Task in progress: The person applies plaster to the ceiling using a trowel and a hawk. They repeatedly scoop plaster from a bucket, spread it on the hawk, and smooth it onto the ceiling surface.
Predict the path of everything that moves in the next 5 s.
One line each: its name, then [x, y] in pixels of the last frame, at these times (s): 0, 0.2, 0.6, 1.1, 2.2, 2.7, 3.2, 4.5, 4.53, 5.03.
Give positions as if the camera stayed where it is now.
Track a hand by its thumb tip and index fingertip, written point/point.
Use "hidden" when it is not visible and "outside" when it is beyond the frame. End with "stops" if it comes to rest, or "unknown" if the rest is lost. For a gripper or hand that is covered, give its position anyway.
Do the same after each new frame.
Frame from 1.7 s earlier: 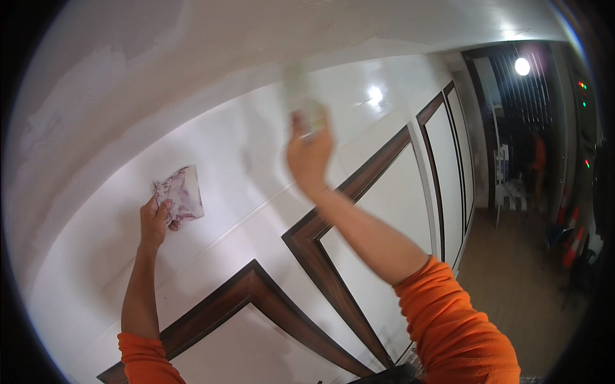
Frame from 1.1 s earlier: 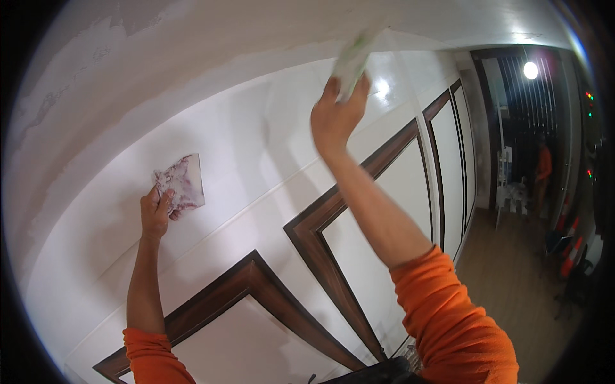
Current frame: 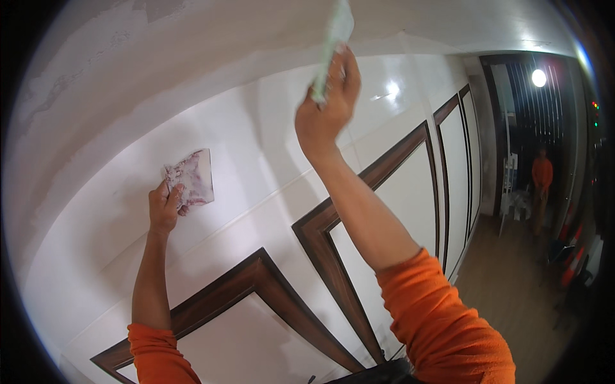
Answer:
green and white plaster scraper: [333, 46] [277, 59] [385, 27] [403, 60] [417, 51] [340, 74] [397, 35] [376, 24] [362, 30] [409, 34]
right hand: [316, 84]/[332, 46] [282, 102]/[285, 61] [349, 53]/[369, 40] [389, 69]/[391, 65] [407, 65]/[410, 59] [336, 88]/[344, 79] [376, 49]/[382, 46] [346, 53]/[376, 32] [333, 60]/[363, 36] [389, 52]/[406, 38]

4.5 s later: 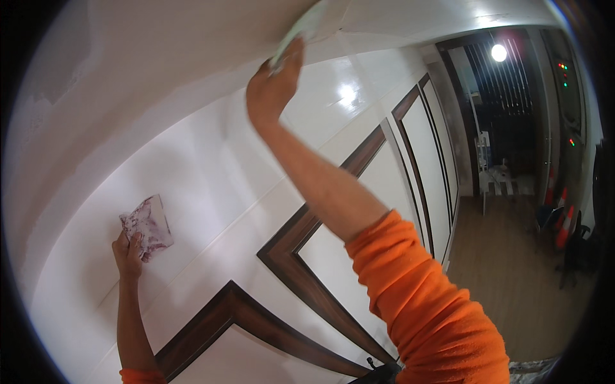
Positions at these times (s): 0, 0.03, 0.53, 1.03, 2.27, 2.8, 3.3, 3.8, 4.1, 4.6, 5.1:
green and white plaster scraper: [297, 33] [283, 43] [337, 35] [331, 21] [209, 96] [201, 107] [199, 99] [205, 67] [346, 62] [239, 91] [312, 64]
right hand: [270, 71]/[297, 41] [258, 82]/[284, 49] [318, 59]/[335, 39] [309, 61]/[330, 28] [252, 117]/[244, 72] [216, 146]/[221, 94] [253, 126]/[234, 76] [239, 116]/[210, 74] [336, 79]/[341, 72] [242, 123]/[244, 96] [298, 77]/[304, 69]

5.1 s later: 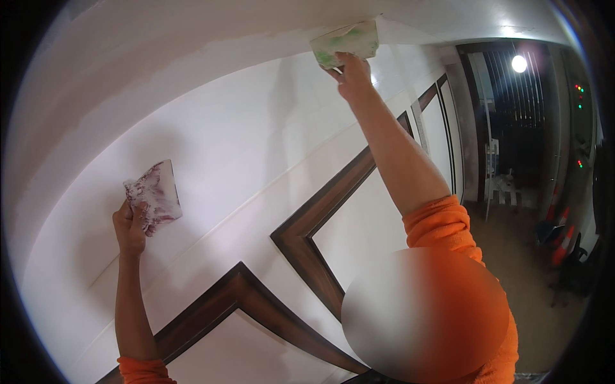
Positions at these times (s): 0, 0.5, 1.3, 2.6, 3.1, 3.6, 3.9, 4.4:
green and white plaster scraper: [346, 44] [338, 37] [268, 69] [238, 88] [316, 43] [378, 19] [211, 101] [330, 25]
left hand: [140, 202]/[143, 206] [139, 203]/[141, 210] [134, 210]/[135, 218] [137, 206]/[136, 216] [138, 206]/[139, 213] [141, 204]/[145, 205] [140, 204]/[144, 206] [143, 202]/[148, 202]
right hand: [331, 55]/[337, 49] [335, 38]/[333, 32] [262, 94]/[265, 86] [247, 111]/[254, 95] [302, 71]/[317, 50] [356, 39]/[365, 34] [247, 128]/[247, 86] [298, 56]/[320, 37]

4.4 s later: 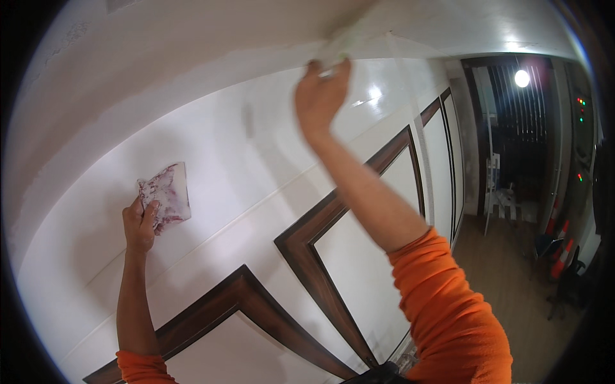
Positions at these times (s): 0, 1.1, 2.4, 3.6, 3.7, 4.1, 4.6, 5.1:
green and white plaster scraper: [344, 40] [328, 74] [339, 58] [287, 247] [349, 273] [486, 291] [429, 313] [433, 293]
maroon and white plaster scraper: [164, 197] [164, 195] [162, 198] hidden hidden [407, 309] [394, 302] [374, 295]
right hand: [313, 69]/[335, 51] [335, 70]/[331, 68] [321, 68]/[327, 62] [298, 289]/[293, 267] [357, 302]/[355, 288] [465, 319]/[466, 312] [434, 322]/[437, 307] [436, 309]/[433, 298]

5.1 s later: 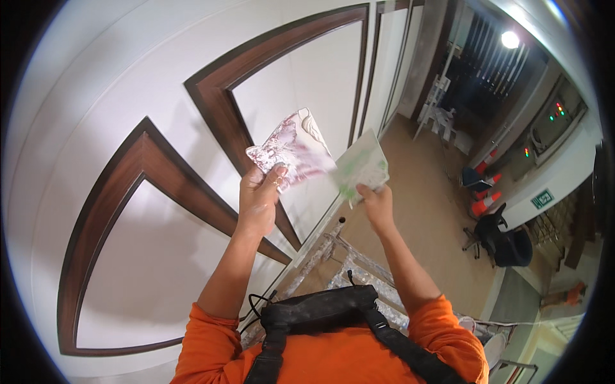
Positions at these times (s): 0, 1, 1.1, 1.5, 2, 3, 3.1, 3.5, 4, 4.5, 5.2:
green and white plaster scraper: [359, 168] [300, 1] outside hidden hidden outside outside hidden hidden hidden outside
maroon and white plaster scraper: [291, 152] [47, 95] [47, 95] [45, 97] [46, 98] [45, 97] [45, 96] [45, 97] [45, 97] [46, 93] [44, 99]
left hand: [282, 167]/[287, 157] [38, 116]/[41, 114] [39, 112]/[42, 110] [36, 110]/[39, 111] [36, 112]/[40, 114] [34, 113]/[38, 119] [34, 114]/[38, 120] [37, 111]/[39, 118] [34, 112]/[37, 116] [36, 111]/[39, 114] [35, 113]/[38, 120]
right hand: [362, 188]/[360, 174] [279, 42]/[292, 22] outside unknown

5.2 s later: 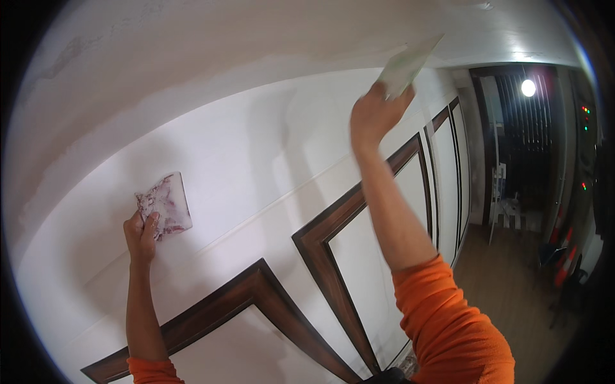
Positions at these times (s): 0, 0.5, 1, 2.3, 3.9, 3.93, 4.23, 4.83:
green and white plaster scraper: [406, 65] [325, 104] [307, 49] [315, 143] [264, 67] [249, 46] [277, 98] [210, 64]
maroon and white plaster scraper: [164, 205] [164, 205] [164, 204] [166, 202] [122, 191] [121, 193] [117, 197] [115, 196]
left hand: [154, 212]/[155, 219] [153, 213]/[155, 219] [153, 211]/[154, 218] [160, 211]/[165, 211] [115, 217]/[116, 206] [116, 216]/[118, 204] [113, 218]/[115, 207] [111, 217]/[112, 204]
right hand: [370, 89]/[395, 73] [314, 124]/[329, 99] [285, 100]/[308, 64] [304, 180]/[307, 160] [222, 131]/[263, 96] [199, 119]/[246, 76] [238, 127]/[270, 103] [179, 121]/[215, 86]

